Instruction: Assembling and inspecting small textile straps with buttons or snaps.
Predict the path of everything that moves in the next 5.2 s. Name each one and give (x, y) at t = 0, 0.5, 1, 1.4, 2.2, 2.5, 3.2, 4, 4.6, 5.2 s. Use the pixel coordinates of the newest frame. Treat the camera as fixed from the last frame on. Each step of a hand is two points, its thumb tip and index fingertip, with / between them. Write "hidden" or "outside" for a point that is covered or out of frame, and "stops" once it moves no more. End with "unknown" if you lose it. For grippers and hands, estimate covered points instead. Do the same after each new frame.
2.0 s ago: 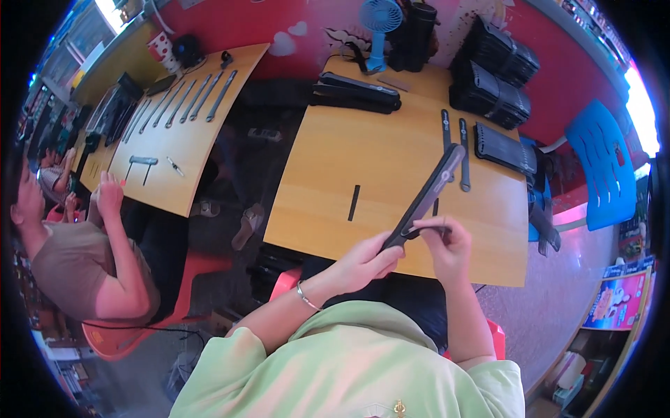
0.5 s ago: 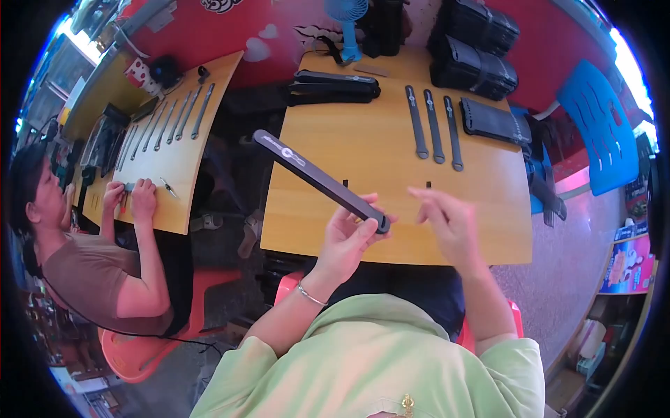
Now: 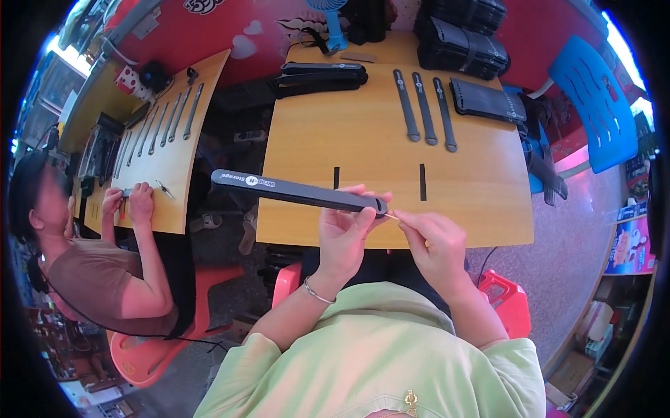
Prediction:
stack of gray logo straps: (301, 193) (300, 193) (295, 226) (291, 231) (302, 180) (315, 157) (337, 146) (394, 192) (352, 187) (379, 194)
gray logo strap: hidden hidden hidden hidden hidden hidden hidden (393, 206) (364, 204) (384, 209)
thin wooden pick: (393, 217) (389, 217) (383, 216) (376, 204) (378, 205) hidden hidden hidden hidden hidden
left hand: (375, 209)/(366, 183) (369, 209)/(361, 184) (372, 211)/(357, 190) (365, 207)/(349, 188) (362, 197)/(348, 177) (372, 193)/(359, 184) (378, 207)/(366, 181) (387, 249)/(372, 254) (368, 203)/(372, 196) (387, 216)/(394, 213)
right hand: (405, 223)/(403, 210) (401, 221)/(400, 209) (395, 221)/(397, 197) (394, 211)/(383, 195) (385, 204)/(380, 191) (383, 200)/(380, 189) (391, 202)/(385, 193) (437, 169)/(426, 159) (395, 230)/(403, 181) (399, 209)/(394, 196)

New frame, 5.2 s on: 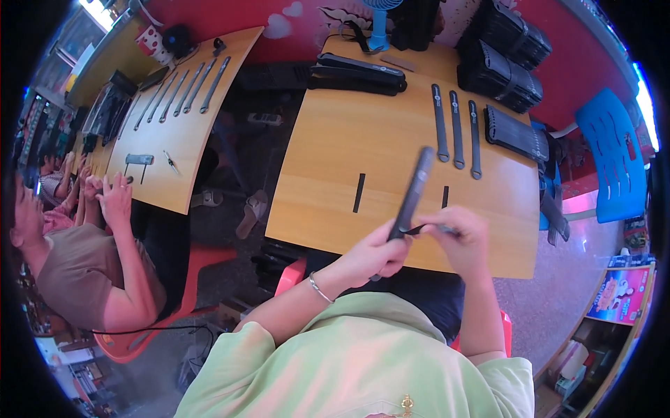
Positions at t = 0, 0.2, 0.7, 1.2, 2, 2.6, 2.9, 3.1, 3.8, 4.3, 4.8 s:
stack of gray logo straps: (406, 212) (420, 220) (335, 197) (302, 174) (340, 173) (340, 187) (331, 197) (318, 223) (315, 251) (323, 194) (333, 158)
gray logo strap: (411, 230) (438, 220) (535, 91) (419, 101) (422, 112) stops
thin wooden pick: hidden hidden hidden (424, 121) (415, 217) (416, 243) (416, 241) (413, 240) (401, 233) (405, 231) hidden
left hand: (411, 235)/(417, 233) (402, 253)/(408, 253) (330, 235)/(342, 230) (304, 185)/(326, 175) (381, 206)/(387, 176) (396, 224)/(394, 195) (400, 229)/(394, 198) (401, 235)/(391, 203) (395, 232)/(386, 206) (395, 222)/(388, 183) (398, 212)/(383, 171)
right hand: (424, 231)/(423, 218) (485, 193)/(483, 190) (526, 81)/(527, 76) (428, 119)/(429, 114) (432, 221)/(431, 196) (421, 247)/(433, 220) (423, 247)/(434, 220) (419, 245)/(428, 217) (408, 240)/(412, 235) (409, 235)/(413, 220) (405, 225)/(405, 203)

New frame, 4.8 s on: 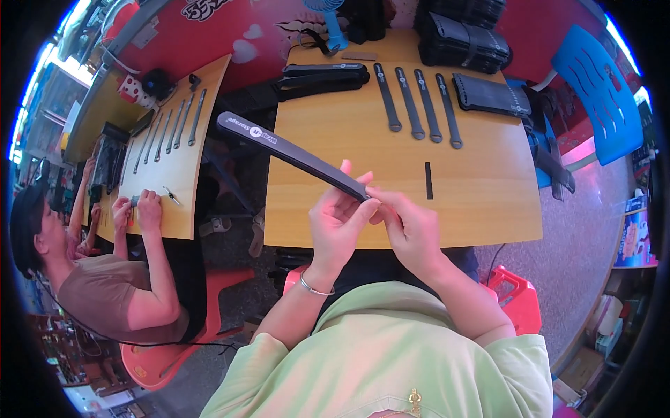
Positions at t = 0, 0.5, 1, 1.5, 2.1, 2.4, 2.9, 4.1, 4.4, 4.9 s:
stack of gray logo straps: (301, 159) (313, 151) (297, 154) (313, 164) (378, 200) (343, 194) (333, 192) (240, 207) (264, 198) (296, 174)
gray logo strap: hidden hidden hidden hidden (387, 224) (347, 204) (333, 195) (300, 155) (291, 146) (291, 144)
thin wooden pick: hidden hidden hidden (401, 208) hidden hidden hidden (299, 168) (293, 157) (321, 174)
left hand: (373, 196)/(353, 161) (374, 196)/(362, 153) (355, 189)/(363, 188) (372, 216)/(377, 222) (386, 267)/(375, 265) (366, 204)/(373, 194) (339, 193)/(349, 190) (247, 227)/(264, 200) (269, 214)/(285, 192) (325, 193)/(330, 166)
right hand: (385, 208)/(377, 186) (394, 199)/(382, 184) (398, 214)/(391, 190) (381, 216)/(378, 207) (415, 174)/(417, 167) (395, 222)/(396, 213) (361, 227)/(340, 208) (310, 170)/(307, 164) (298, 152)/(295, 148) (356, 222)/(353, 200)

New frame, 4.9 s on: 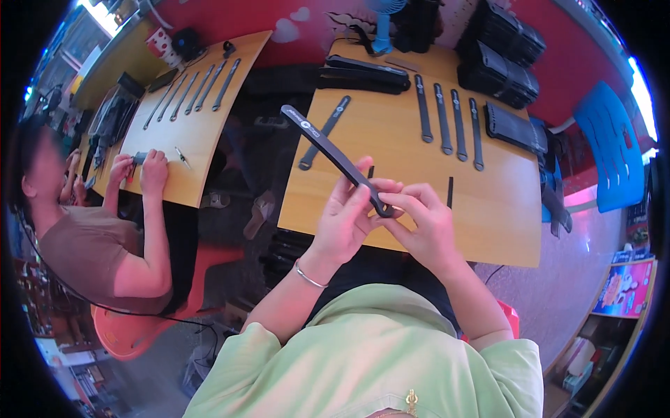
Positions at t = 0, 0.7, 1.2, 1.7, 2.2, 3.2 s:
stack of gray logo straps: (337, 159) (332, 173) (331, 222) (327, 195) (347, 143) (393, 187)
thin wooden pick: (355, 165) (414, 213) (412, 210) (404, 203) hidden hidden
left hand: (363, 184)/(371, 159) (398, 198)/(392, 169) (401, 205)/(396, 185) (395, 200)/(387, 181) (396, 194)/(394, 187) (390, 235)/(386, 235)
right hand: (387, 217)/(389, 195) (420, 218)/(422, 190) (419, 213)/(427, 184) (410, 208)/(410, 184) (406, 203)/(405, 185) (443, 178)/(439, 167)

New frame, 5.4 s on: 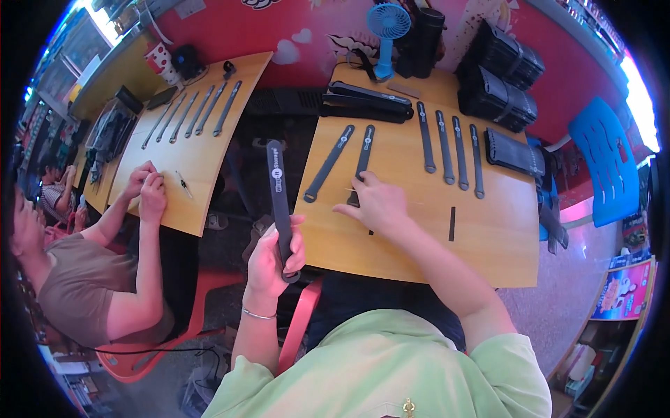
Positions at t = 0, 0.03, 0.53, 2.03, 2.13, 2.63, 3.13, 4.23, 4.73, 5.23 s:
stack of gray logo straps: (282, 212) (283, 211) (313, 203) (358, 229) (357, 227) (358, 241) (357, 235) (361, 258) (352, 258) (370, 183)
thin wooden pick: hidden hidden (364, 179) hidden hidden hidden (424, 242) (415, 224) (412, 242) (422, 228)
left hand: (276, 224)/(301, 215) (279, 223)/(304, 213) (314, 211)/(331, 196) (425, 240)/(416, 223) (425, 240)/(416, 223) (427, 245)/(418, 227) (418, 237)/(411, 223) (413, 227)/(410, 229) (410, 239)/(405, 248) (424, 230)/(414, 228)
right hand: (347, 203)/(361, 182) (347, 202)/(361, 182) (365, 194)/(366, 177) (448, 255)/(443, 230) (447, 255)/(442, 230) (442, 254)/(443, 228) (432, 249)/(433, 224) (424, 235)/(427, 213) (431, 242)/(425, 229) (430, 238)/(428, 225)

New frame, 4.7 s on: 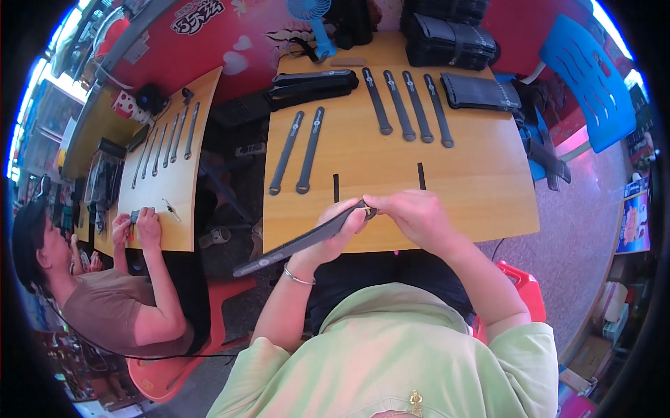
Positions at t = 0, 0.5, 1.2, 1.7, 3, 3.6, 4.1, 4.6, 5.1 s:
stack of gray logo straps: (309, 239) (312, 163) (370, 171) (360, 175) (368, 182) (360, 233) (343, 246) (283, 137) (284, 142)
gray logo strap: hidden hidden (376, 190) (360, 172) (370, 177) (399, 141) (411, 64) (360, 108) (339, 136)
thin wooden pick: (367, 211) (373, 194) (382, 171) hidden hidden hidden hidden hidden (331, 159)
left hand: (364, 208)/(366, 218) (383, 195)/(373, 196) (377, 227)/(369, 231) (359, 216)/(366, 228) (364, 214)/(374, 210) (350, 262)/(360, 265) (329, 271)/(337, 276) (292, 162)/(305, 165) (289, 159)/(299, 162)
right hand: (390, 206)/(376, 194) (389, 202)/(382, 190) (401, 182)/(396, 174) (401, 227)/(395, 189) (369, 208)/(363, 200) (418, 93)/(423, 102) (439, 37)/(443, 48) (374, 105)/(366, 92) (346, 154)/(337, 147)

